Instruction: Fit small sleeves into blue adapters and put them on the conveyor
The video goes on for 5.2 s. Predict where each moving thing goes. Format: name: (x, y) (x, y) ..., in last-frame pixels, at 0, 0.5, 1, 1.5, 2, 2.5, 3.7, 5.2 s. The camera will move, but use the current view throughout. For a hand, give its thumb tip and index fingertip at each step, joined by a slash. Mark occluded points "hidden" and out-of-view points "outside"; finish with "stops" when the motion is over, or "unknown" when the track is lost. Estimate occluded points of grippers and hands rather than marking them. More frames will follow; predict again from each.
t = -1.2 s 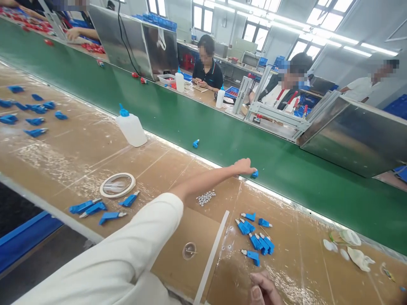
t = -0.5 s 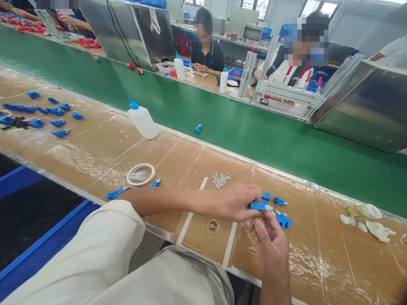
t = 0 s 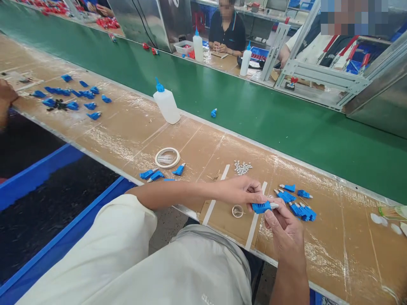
blue adapter with white tip: (262, 207) (230, 186) (227, 185) (228, 191) (237, 204) (236, 204) (230, 196) (221, 188)
thin applicator stick: (239, 212) (242, 212) (239, 208) (238, 209) (252, 208) (247, 204) (236, 206) (231, 203)
left hand: (276, 206)/(258, 204) (236, 185)/(235, 184) (231, 184)/(231, 184) (234, 189)/(231, 190) (241, 199)/(238, 206) (240, 200)/(237, 206) (233, 193)/(229, 195) (223, 183)/(219, 188)
right hand: (267, 208)/(261, 202) (243, 212)/(245, 210) (239, 208)/(238, 210) (242, 213)/(239, 215) (261, 212)/(259, 212) (255, 210)/(255, 208) (243, 211)/(240, 208) (253, 173)/(252, 177)

